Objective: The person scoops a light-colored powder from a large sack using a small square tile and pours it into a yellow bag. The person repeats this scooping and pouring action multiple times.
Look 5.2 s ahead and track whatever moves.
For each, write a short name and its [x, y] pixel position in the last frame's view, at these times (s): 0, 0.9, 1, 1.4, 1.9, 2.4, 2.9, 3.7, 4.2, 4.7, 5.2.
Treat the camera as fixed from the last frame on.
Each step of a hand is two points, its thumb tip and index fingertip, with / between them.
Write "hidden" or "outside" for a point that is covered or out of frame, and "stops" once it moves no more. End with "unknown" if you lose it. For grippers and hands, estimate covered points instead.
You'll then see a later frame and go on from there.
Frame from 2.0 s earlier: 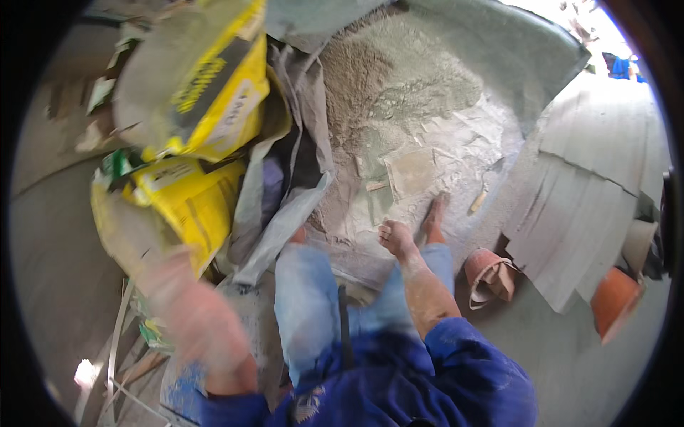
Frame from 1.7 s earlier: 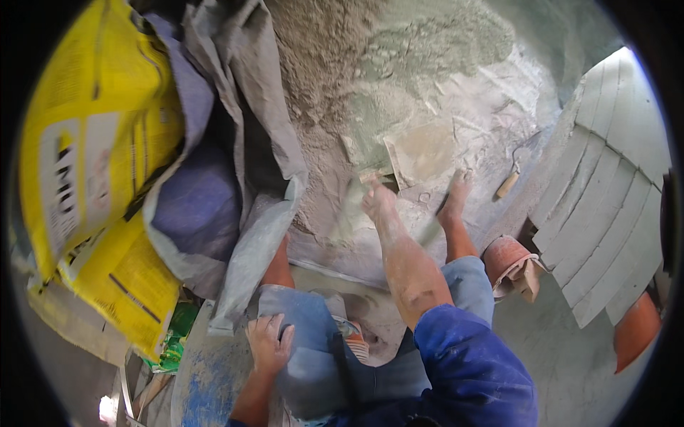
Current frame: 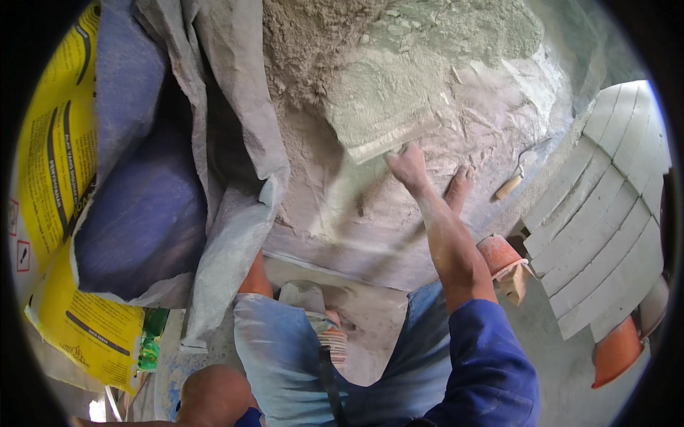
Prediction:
square flat scoop with handle: [382, 110] hidden hidden hidden hidden hidden [482, 163] [414, 60] [446, 96] [563, 107] hidden
right hand: [389, 150]/[393, 148] [583, 397]/[615, 326] unknown

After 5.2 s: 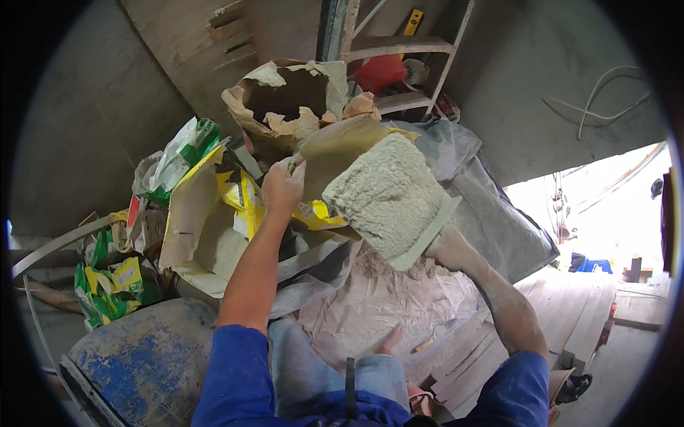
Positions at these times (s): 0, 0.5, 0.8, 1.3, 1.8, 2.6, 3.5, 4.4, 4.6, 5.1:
square flat scoop with handle: [392, 200] [355, 196] [359, 192] [405, 288] [350, 335] [375, 263] [429, 277] [367, 201] [360, 205] [364, 197]
yellow SkimWall bag: [340, 165] [348, 188] [354, 187] [336, 183] [336, 183] [336, 183] [336, 183] [350, 190] stops
left hand: [307, 166]/[292, 157] [307, 174]/[303, 174] [308, 166]/[304, 171] [308, 329]/[304, 322] [292, 356]/[292, 351] [290, 349]/[291, 345] [308, 338]/[303, 337] [316, 212]/[314, 198] [316, 215]/[314, 201] [312, 207]/[309, 199]
right hand: [417, 246]/[415, 227] [381, 206]/[386, 200] [401, 208]/[404, 206] [398, 324]/[404, 310] [346, 356]/[348, 356] [370, 279]/[372, 280] [431, 314]/[431, 311] [390, 231]/[395, 232] [376, 222]/[382, 219] [397, 212]/[402, 209]

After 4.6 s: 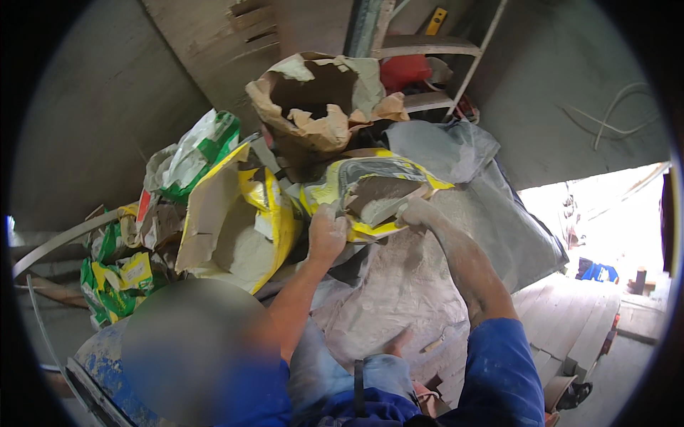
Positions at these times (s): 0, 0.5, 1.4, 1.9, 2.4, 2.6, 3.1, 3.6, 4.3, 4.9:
square flat scoop with handle: [385, 207] [392, 200] [410, 307] stops
yellow SkimWall bag: [372, 194] [376, 197] [362, 191] [378, 204] [379, 193] [362, 185] [375, 182] [364, 181] stops
torn yellow bag with wide flap: [237, 221] [237, 221] [237, 221] [237, 221] [237, 221] [237, 221] [237, 221] [237, 221] [252, 238] [221, 224]
left hand: [342, 218]/[340, 202] [338, 209]/[334, 200] [334, 187]/[327, 180] [339, 209]/[330, 208] [333, 234]/[332, 217] [312, 214]/[310, 207] [339, 205]/[334, 191] [222, 266]/[188, 256] [230, 263]/[221, 249] [178, 225]/[192, 230]
right hand: [399, 225]/[405, 222] [423, 217]/[428, 214] [393, 322]/[393, 324] [430, 274]/[424, 273] [428, 199]/[427, 208] [397, 184]/[399, 193] [412, 193]/[412, 198] [371, 262]/[381, 257] [311, 233]/[323, 247] [269, 243]/[286, 254]

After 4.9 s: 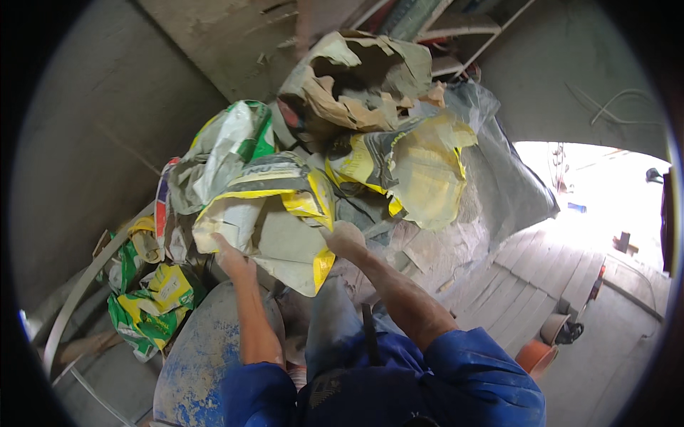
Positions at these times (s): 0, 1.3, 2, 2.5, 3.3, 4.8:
torn yellow bag with wide flap: [273, 224] [294, 225] stops
torn brown paper sack: [358, 85] [358, 85] [358, 85] [358, 85] [358, 85] [343, 87]
left hand: [216, 233]/[227, 231] [280, 289]/[280, 291] [317, 325]/[312, 327] [322, 309]/[320, 317] [314, 212]/[296, 195] [265, 75]/[267, 79]
right hand: [319, 228]/[333, 234] [421, 321]/[421, 318] [433, 350]/[430, 352] [436, 338]/[433, 337] [436, 339]/[437, 346] [437, 291]/[433, 300]

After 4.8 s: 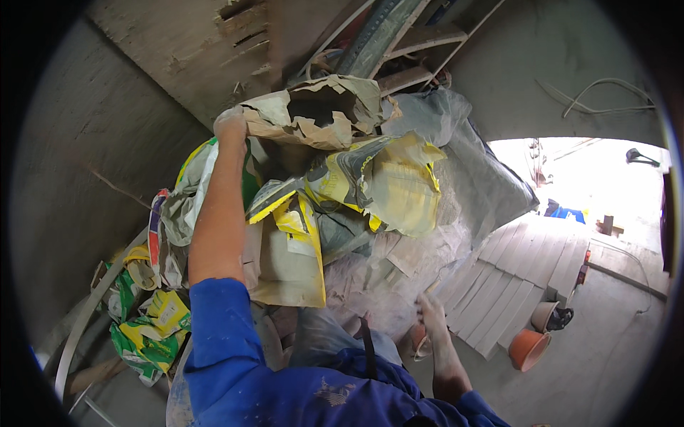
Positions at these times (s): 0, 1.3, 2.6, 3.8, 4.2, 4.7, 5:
square flat scoop with handle: [408, 254] [408, 254] [404, 256] [407, 242] [444, 247] [423, 208] [400, 197]
yellow SkimWall bag: [387, 181] [344, 159] [351, 165] [351, 165] [351, 165] [356, 155] [364, 157]
left hand: [242, 106]/[244, 110] [293, 150]/[288, 153] [335, 322]/[332, 316] [336, 314]/[334, 311] [363, 287]/[353, 278] [351, 200]/[332, 187] [345, 216]/[334, 206]
right hand: [420, 295]/[417, 303] [329, 200]/[328, 210] [392, 277]/[392, 276] [404, 266]/[404, 267] [447, 281]/[444, 274] [448, 254]/[443, 243] [434, 237]/[432, 231]

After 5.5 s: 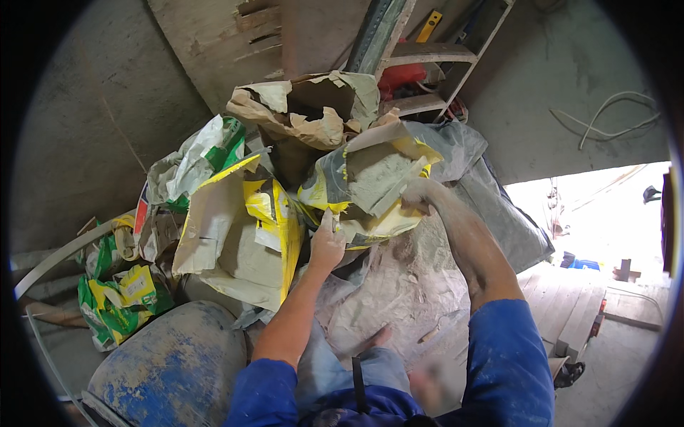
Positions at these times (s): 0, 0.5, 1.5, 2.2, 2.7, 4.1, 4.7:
square flat scoop with handle: [382, 184] [396, 194] [426, 297] [409, 255] [424, 276] [385, 196] [402, 187]
yellow SkimWall bag: [369, 184] [374, 186] [342, 179] [342, 179] [342, 179] [368, 195] [368, 169]
left hand: [341, 230]/[329, 209] [341, 219]/[334, 202] [326, 345]/[318, 343] [324, 344]/[320, 343] [327, 338]/[322, 338] [357, 243]/[346, 224] [351, 215]/[337, 194]
right hand: [405, 210]/[412, 208] [439, 215]/[449, 215] [431, 317]/[430, 318] [403, 276]/[404, 277] [427, 305]/[428, 303] [416, 219]/[419, 216] [447, 203]/[449, 197]

